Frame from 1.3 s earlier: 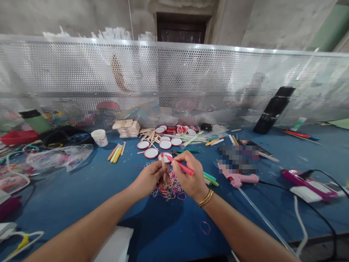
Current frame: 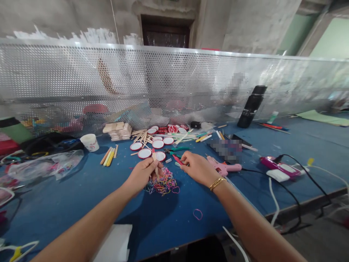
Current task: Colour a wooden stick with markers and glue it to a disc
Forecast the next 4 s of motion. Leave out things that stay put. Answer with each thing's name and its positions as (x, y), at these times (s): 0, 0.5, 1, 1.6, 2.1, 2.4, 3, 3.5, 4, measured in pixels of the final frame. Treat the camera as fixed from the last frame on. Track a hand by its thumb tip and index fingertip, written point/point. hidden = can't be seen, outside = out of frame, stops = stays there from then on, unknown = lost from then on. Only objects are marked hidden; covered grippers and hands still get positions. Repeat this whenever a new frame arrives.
red marker: (179, 161) (183, 165) (175, 151) (173, 149) (184, 149) (182, 160) (194, 157) (196, 170) (196, 170)
teal marker: (198, 168) (198, 168) (198, 168) (198, 168) (198, 168) (189, 179) (185, 178) stops
light green marker: (200, 172) (200, 172) (200, 172) (200, 172) (200, 172) (187, 180) (181, 181) stops
white marker: (178, 164) (178, 164) (178, 164) (178, 164) (178, 164) (181, 175) (177, 177) stops
clear marker cap: (168, 161) (168, 161) (168, 161) (168, 161) (168, 161) (168, 161) (168, 161) (188, 163) (188, 160)
right hand: (182, 166)/(182, 163) (188, 169)/(189, 170) (175, 154)/(177, 154) (173, 156)/(176, 155) (187, 154)/(188, 154) (186, 165)/(187, 165) (196, 164)/(199, 166) (199, 174)/(201, 175) (193, 161)/(187, 157)

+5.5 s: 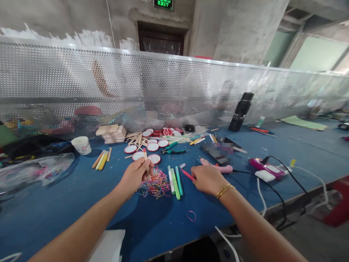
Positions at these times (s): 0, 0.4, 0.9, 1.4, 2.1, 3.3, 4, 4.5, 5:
red marker: (188, 175) (188, 173) (188, 169) (196, 178) stops
teal marker: (179, 181) (179, 181) (179, 181) (179, 181) (179, 181) (179, 181) (179, 181) (173, 163) (161, 167)
right hand: (195, 180)/(195, 178) (194, 177)/(194, 177) (190, 174)/(192, 165) (188, 170)/(183, 163) (193, 174)/(182, 155) (184, 163)/(181, 156) (181, 164)/(183, 163) (175, 166)/(176, 165) (161, 170)/(161, 167)

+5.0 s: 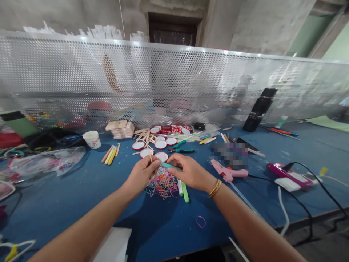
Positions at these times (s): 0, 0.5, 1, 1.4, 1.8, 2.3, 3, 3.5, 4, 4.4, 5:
wooden craft stick: (151, 158) (143, 154) (155, 160) (156, 161) (158, 162) (162, 164) stops
teal marker: (170, 167) (186, 161) (176, 163) (183, 154) (189, 156) (181, 170) stops
left hand: (161, 159)/(158, 165) (151, 149)/(148, 156) (166, 159)/(162, 169) (164, 162)/(166, 164) (165, 161)/(168, 171) (173, 168)/(169, 175) stops
right hand: (170, 169)/(169, 166) (181, 154)/(178, 163) (167, 165)/(166, 163) (181, 155)/(179, 153) (188, 151)/(179, 146) (174, 165)/(173, 167) stops

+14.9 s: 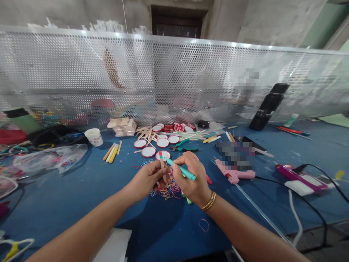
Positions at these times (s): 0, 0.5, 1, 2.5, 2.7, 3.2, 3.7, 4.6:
teal marker: (182, 170) (182, 170) (183, 169) (180, 175) (182, 179) (180, 175) (178, 174) (180, 172)
left hand: (172, 168)/(169, 175) (172, 168)/(168, 176) (171, 167)/(167, 175) (165, 169)/(166, 177) (168, 171)/(166, 181) (169, 170)/(166, 179) (169, 173)/(166, 180) (168, 170)/(167, 177)
right hand: (176, 166)/(176, 169) (176, 165)/(175, 169) (176, 164)/(176, 167) (171, 172)/(166, 166) (173, 172)/(166, 169) (173, 171)/(171, 171) (172, 169)/(170, 171) (175, 167)/(172, 168)

